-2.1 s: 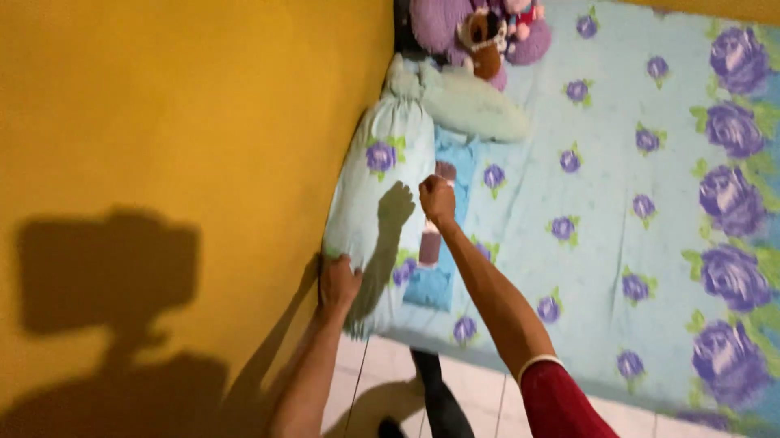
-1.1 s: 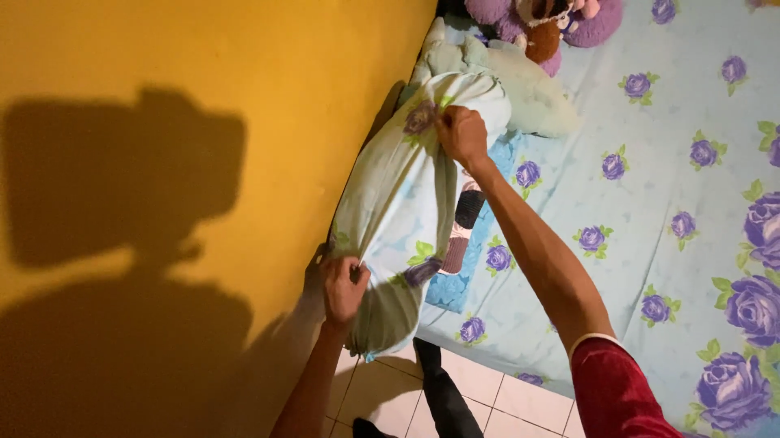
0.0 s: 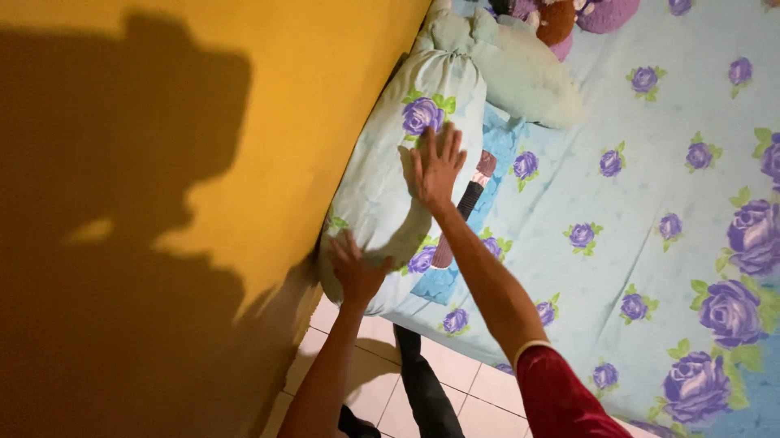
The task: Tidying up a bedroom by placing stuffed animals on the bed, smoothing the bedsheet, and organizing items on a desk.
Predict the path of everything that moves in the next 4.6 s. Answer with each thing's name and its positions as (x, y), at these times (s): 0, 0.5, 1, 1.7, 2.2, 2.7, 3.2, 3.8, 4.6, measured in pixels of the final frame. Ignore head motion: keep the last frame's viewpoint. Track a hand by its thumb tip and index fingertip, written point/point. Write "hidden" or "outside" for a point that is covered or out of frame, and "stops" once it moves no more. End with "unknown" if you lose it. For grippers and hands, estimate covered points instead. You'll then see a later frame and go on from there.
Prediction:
light blue floral bolster pillow: (400, 176) (403, 181) (397, 179) (398, 184) (401, 197) (401, 197) hidden hidden hidden
left hand: (393, 262)/(346, 230) (397, 261)/(360, 226) (383, 269)/(350, 228) (353, 287)/(339, 260) (420, 309)/(417, 312) outside outside outside outside
right hand: (412, 151)/(429, 125) (409, 245)/(436, 234) (397, 295)/(400, 294) (390, 316)/(401, 319) (472, 325)/(471, 314) outside outside outside outside

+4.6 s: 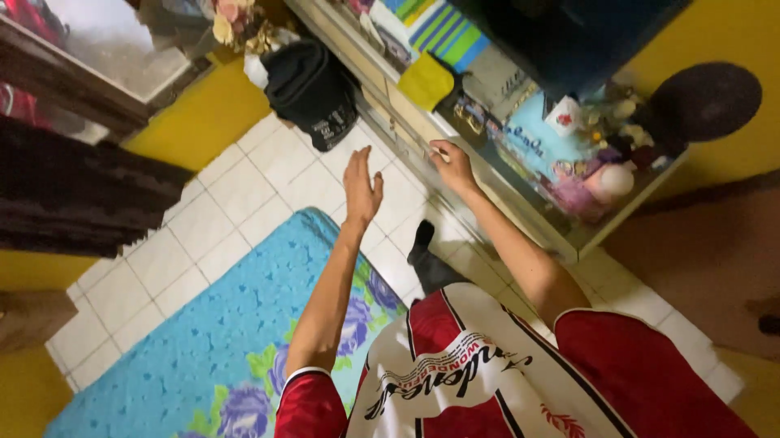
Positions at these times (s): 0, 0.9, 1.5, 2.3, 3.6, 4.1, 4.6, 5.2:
yellow cloth with black trim: (425, 80) (427, 92) (461, 104) (542, 193) (562, 221) stops
keys with round logo keychain: (569, 168) (569, 168) (569, 168) (569, 168) (562, 173) (560, 173) (546, 142) (527, 160)
left hand: (379, 175)/(369, 147) (414, 124)/(422, 101) (466, 147)/(463, 118) (548, 235)/(543, 209) (540, 215)/(538, 205) (523, 180)/(530, 167) (545, 141)/(542, 126) (521, 154)/(515, 145)
right hand: (430, 152)/(430, 142) (419, 117)/(419, 108) (472, 139)/(464, 121) (554, 213)/(544, 202) (571, 163)/(566, 166) (565, 158)/(564, 159) (550, 126)/(548, 123) (524, 153)/(525, 146)

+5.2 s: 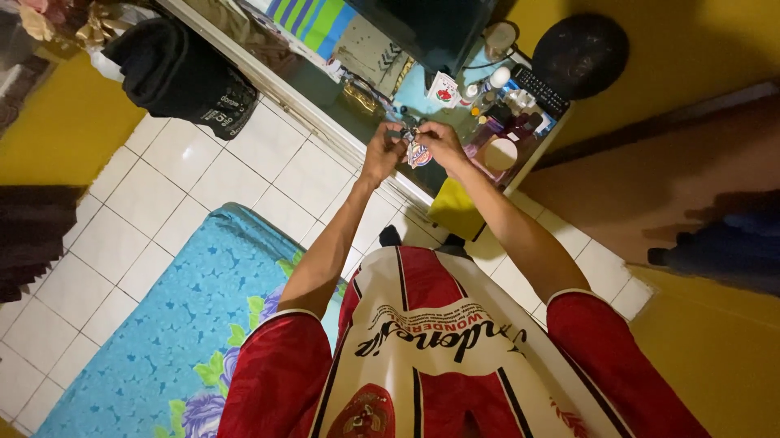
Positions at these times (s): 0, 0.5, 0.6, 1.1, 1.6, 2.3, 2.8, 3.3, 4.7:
yellow cloth with black trim: (457, 208) (457, 208) (457, 208) (457, 208) (457, 208) (457, 208) (457, 208) (456, 204) (318, 70)
keys with round logo keychain: (416, 147) (416, 154) (415, 155) (419, 154) (422, 158) (443, 148) (442, 144) (442, 144) hidden
left hand: (409, 141)/(403, 129) (405, 149)/(399, 133) (407, 151)/(400, 135) (420, 153)/(417, 139) (420, 154)/(418, 143) (439, 139)/(441, 130) (424, 163)/(437, 143) (438, 193)/(442, 188) (336, 111)/(328, 85)
right hand: (415, 136)/(416, 128) (412, 149)/(413, 140) (414, 149)/(415, 141) (420, 144)/(420, 137) (420, 153)/(424, 145) (440, 174)/(440, 159) (424, 178)/(438, 156) (448, 203)/(451, 198) (333, 100)/(323, 75)

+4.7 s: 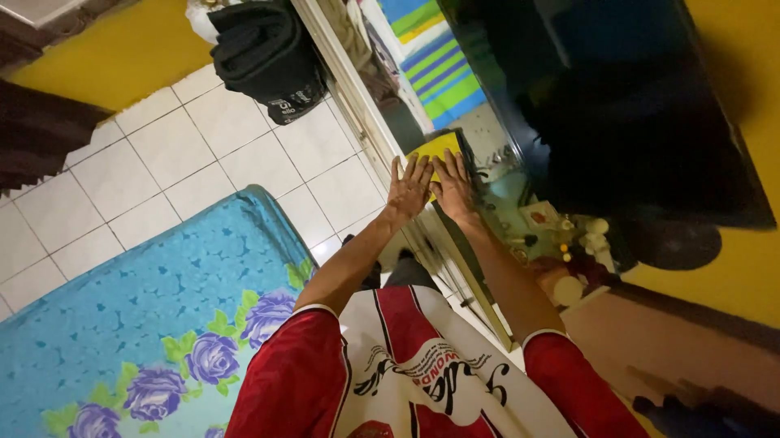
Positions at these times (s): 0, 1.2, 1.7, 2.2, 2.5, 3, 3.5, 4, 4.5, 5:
yellow cloth with black trim: (439, 158) outside outside outside outside (410, 60) (430, 94) (435, 110) (439, 132) (447, 177)
left hand: (431, 191)/(433, 164) outside outside outside outside (411, 93)/(410, 69) (427, 134)/(428, 107) (437, 148)/(432, 123) (437, 174)/(435, 146) (436, 216)/(444, 188)
right hand: (431, 179)/(434, 154) outside outside outside outside (412, 89)/(404, 56) (429, 127)/(423, 96) (432, 143)/(427, 112) (437, 164)/(431, 135) (445, 212)/(442, 178)

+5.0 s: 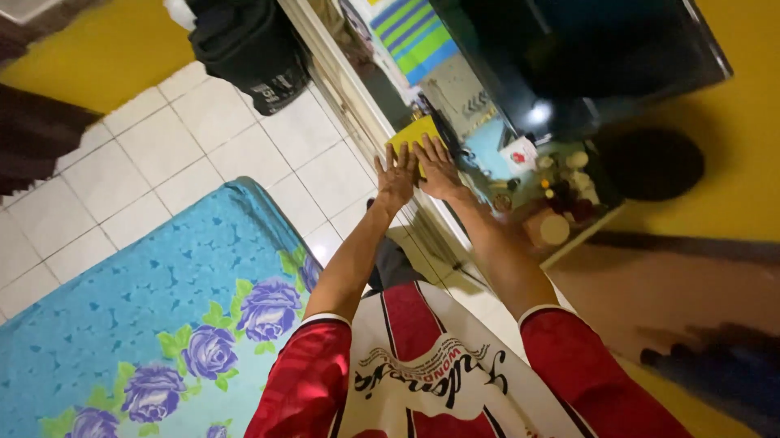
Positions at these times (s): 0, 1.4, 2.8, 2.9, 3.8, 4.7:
yellow cloth with black trim: (417, 142) (478, 262) (500, 276) (500, 275) (493, 258) (500, 271)
left hand: (407, 182)/(414, 152) (496, 282)/(473, 268) (528, 272)/(508, 266) (530, 270)/(509, 265) (528, 262)/(506, 252) (537, 273)/(514, 263)
right hand: (418, 178)/(412, 142) (484, 270)/(472, 260) (507, 255)/(488, 262) (506, 252)/(488, 260) (494, 240)/(472, 248) (503, 252)/(482, 257)

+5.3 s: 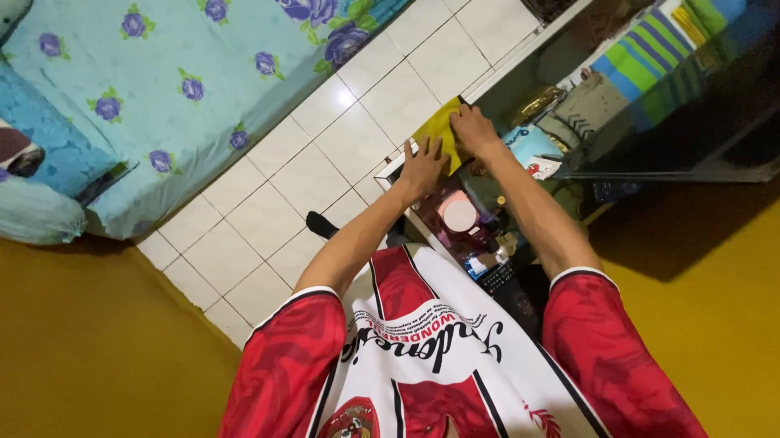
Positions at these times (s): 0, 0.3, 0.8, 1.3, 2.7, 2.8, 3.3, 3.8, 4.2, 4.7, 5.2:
left hand: (435, 187)/(449, 156) (392, 165)/(393, 140) (270, 143)/(263, 122) (196, 83)/(202, 103) outside outside (9, 188)/(6, 193) (38, 123)/(37, 135) (91, 74)/(86, 84) outside outside
right hand: (461, 142)/(457, 119) (425, 126)/(427, 117) (321, 111)/(324, 101) (277, 56)/(271, 58) outside outside (66, 118)/(65, 103) (138, 61)/(137, 42) (188, 24)/(189, 7) outside outside

